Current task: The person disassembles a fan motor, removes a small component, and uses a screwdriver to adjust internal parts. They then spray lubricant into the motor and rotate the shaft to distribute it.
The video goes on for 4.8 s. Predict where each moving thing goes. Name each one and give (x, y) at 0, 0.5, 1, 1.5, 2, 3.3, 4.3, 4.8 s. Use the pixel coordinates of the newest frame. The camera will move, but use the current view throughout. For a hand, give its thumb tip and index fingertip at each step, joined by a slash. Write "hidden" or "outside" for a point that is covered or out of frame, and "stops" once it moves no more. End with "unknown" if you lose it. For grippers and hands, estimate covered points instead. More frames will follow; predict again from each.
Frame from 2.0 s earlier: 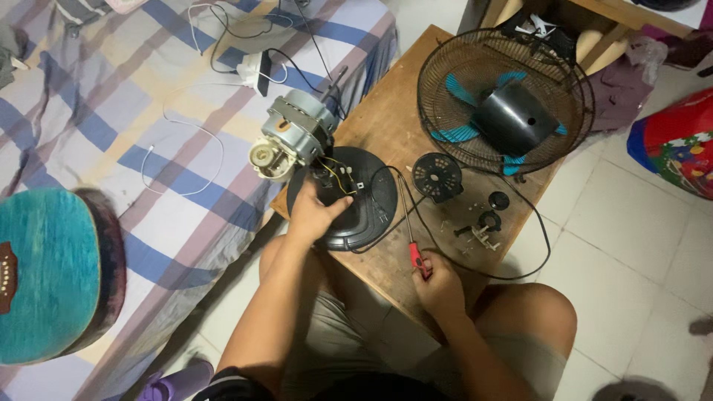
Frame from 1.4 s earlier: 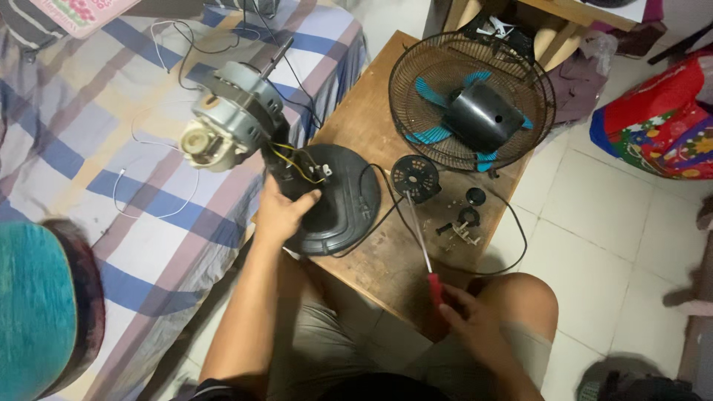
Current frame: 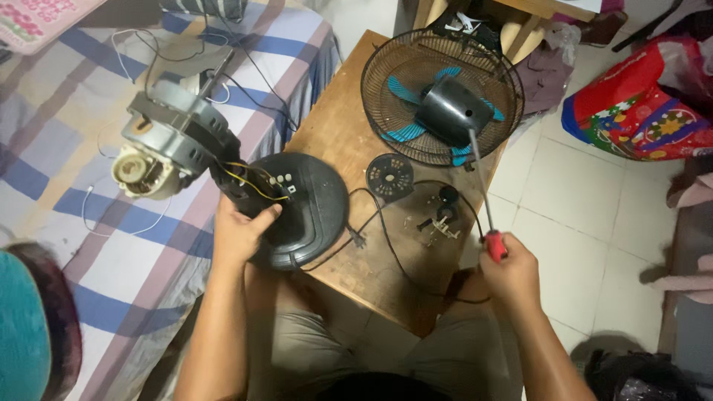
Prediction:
fan body with exposed motor and black base: (237, 184) (206, 189) (187, 257) (296, 380) outside outside outside outside
red-handled screwdriver: (488, 209) (541, 269) (400, 263) (404, 283) (423, 364) stops
left hand: (277, 208)/(257, 180) (244, 221)/(221, 179) (221, 303)/(200, 263) outside/(304, 356) outside outside outside outside
right hand: (483, 250)/(485, 245) (493, 315)/(490, 298) (426, 284)/(427, 278) (418, 303)/(423, 282) outside outside outside outside

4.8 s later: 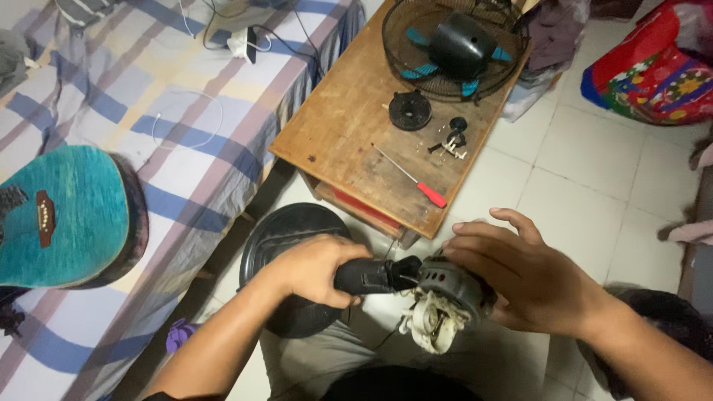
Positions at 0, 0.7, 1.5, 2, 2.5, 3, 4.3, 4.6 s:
fan body with exposed motor and black base: (354, 276) (374, 272) (379, 272) (400, 265) (550, 240) hidden hidden hidden
left hand: (355, 306)/(370, 266) (386, 289)/(389, 257) (387, 285)/(396, 251) (420, 282)/(428, 243) (634, 360)/(649, 323) outside unknown
right hand: (494, 302)/(449, 252) (490, 324)/(488, 231) (516, 258)/(499, 267) (513, 276)/(489, 252) outside unknown

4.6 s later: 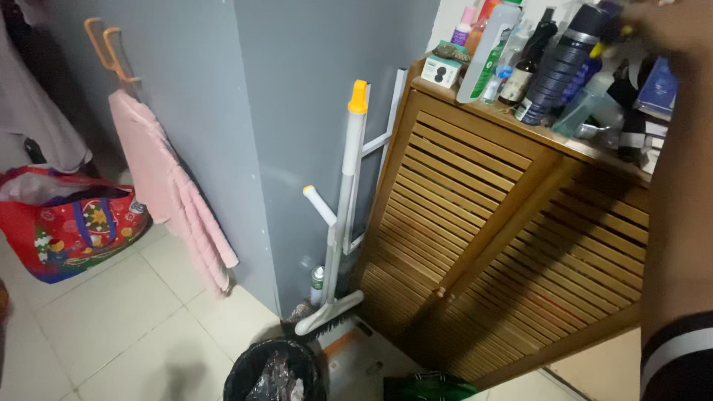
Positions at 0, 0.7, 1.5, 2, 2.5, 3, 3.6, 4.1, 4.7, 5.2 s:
blue lubricant spray can with red straw: (579, 76) (456, 288) outside outside outside outside outside hidden outside outside
right hand: (613, 21)/(623, 13) (583, 159)/(618, 125) outside outside outside outside outside outside outside outside

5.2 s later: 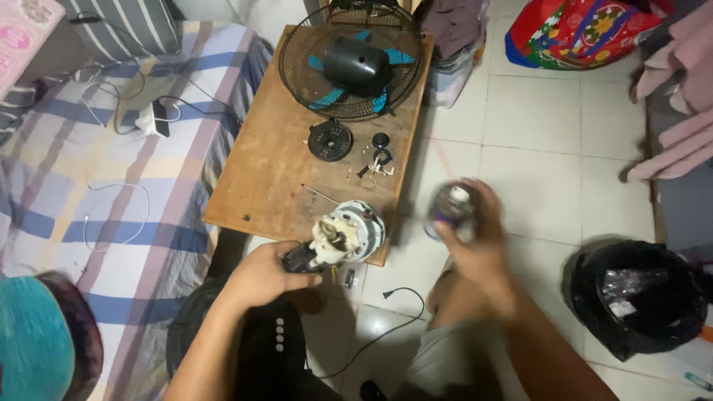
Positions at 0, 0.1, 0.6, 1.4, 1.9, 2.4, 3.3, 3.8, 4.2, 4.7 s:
fan body with exposed motor and black base: (284, 273) (283, 271) (295, 266) (313, 285) (312, 291) (310, 292) (305, 294) stops
blue lubricant spray can with red straw: (451, 212) (424, 190) (386, 196) (374, 195) stops
left hand: (316, 284)/(307, 263) (314, 283)/(305, 265) (327, 278)/(318, 257) (342, 301)/(335, 271) (340, 308)/(336, 278) (338, 311)/(330, 278) (333, 313)/(325, 280) stops
right hand: (437, 227)/(470, 186) (413, 210)/(440, 170) (374, 210)/(395, 175) (431, 252)/(418, 246) (438, 243)/(420, 255) (428, 254)/(415, 264) (423, 261)/(413, 271) (426, 262)/(417, 270) (433, 272)/(423, 267) (430, 263)/(423, 273)

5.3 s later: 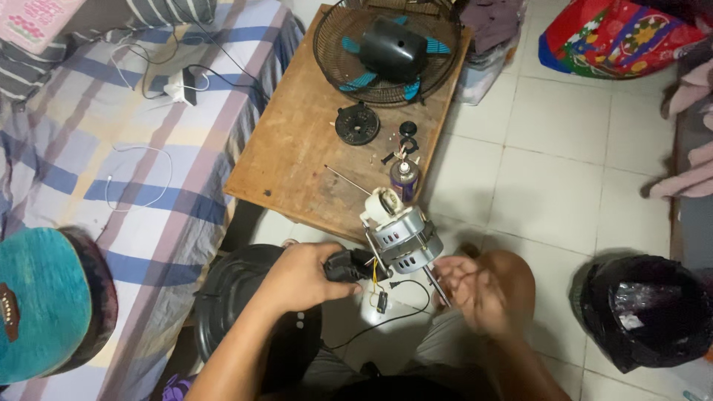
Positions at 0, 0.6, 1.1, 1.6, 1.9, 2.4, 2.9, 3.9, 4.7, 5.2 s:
fan body with exposed motor and black base: (325, 274) (321, 295) (323, 295) (324, 296) (324, 295) (326, 297) (326, 299) (325, 301) (323, 299) (321, 296)
left hand: (353, 294)/(343, 261) (348, 310)/(320, 292) (351, 313)/(327, 291) (352, 314)/(328, 292) (351, 313)/(326, 292) (352, 314)/(328, 293) (353, 316)/(327, 295) (351, 317)/(324, 298) (349, 313)/(324, 293) (348, 311)/(323, 292)
right hand: (482, 278)/(444, 268) (443, 306)/(439, 301) (440, 312)/(437, 303) (468, 312)/(437, 296) (453, 302)/(438, 312) (445, 309)/(435, 313) (441, 315)/(434, 309) (453, 312)/(438, 319) (447, 304)/(439, 313) (438, 313)/(436, 301)

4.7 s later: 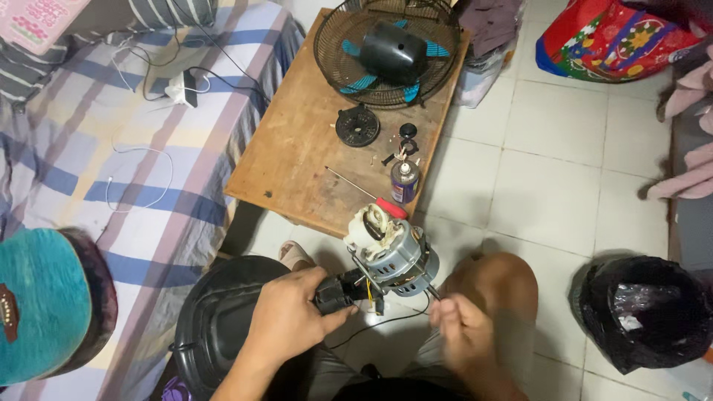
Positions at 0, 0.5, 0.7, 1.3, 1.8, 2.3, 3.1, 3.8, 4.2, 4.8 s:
left hand: (350, 311)/(325, 290) (349, 308)/(324, 289) (351, 311)/(324, 291) (346, 312)/(321, 291) (350, 310)/(328, 289) (352, 314)/(327, 292) (350, 315)/(328, 292) (348, 295)/(338, 264) (341, 298)/(332, 263) (343, 304)/(334, 266)
right hand: (447, 301)/(439, 310) (437, 311)/(435, 298) (445, 306)/(432, 302) (446, 303)/(433, 314) (463, 292)/(441, 327) (449, 300)/(438, 319) (475, 295)/(443, 332) (445, 293)/(443, 291) (451, 295)/(442, 284) (460, 272)/(428, 287)

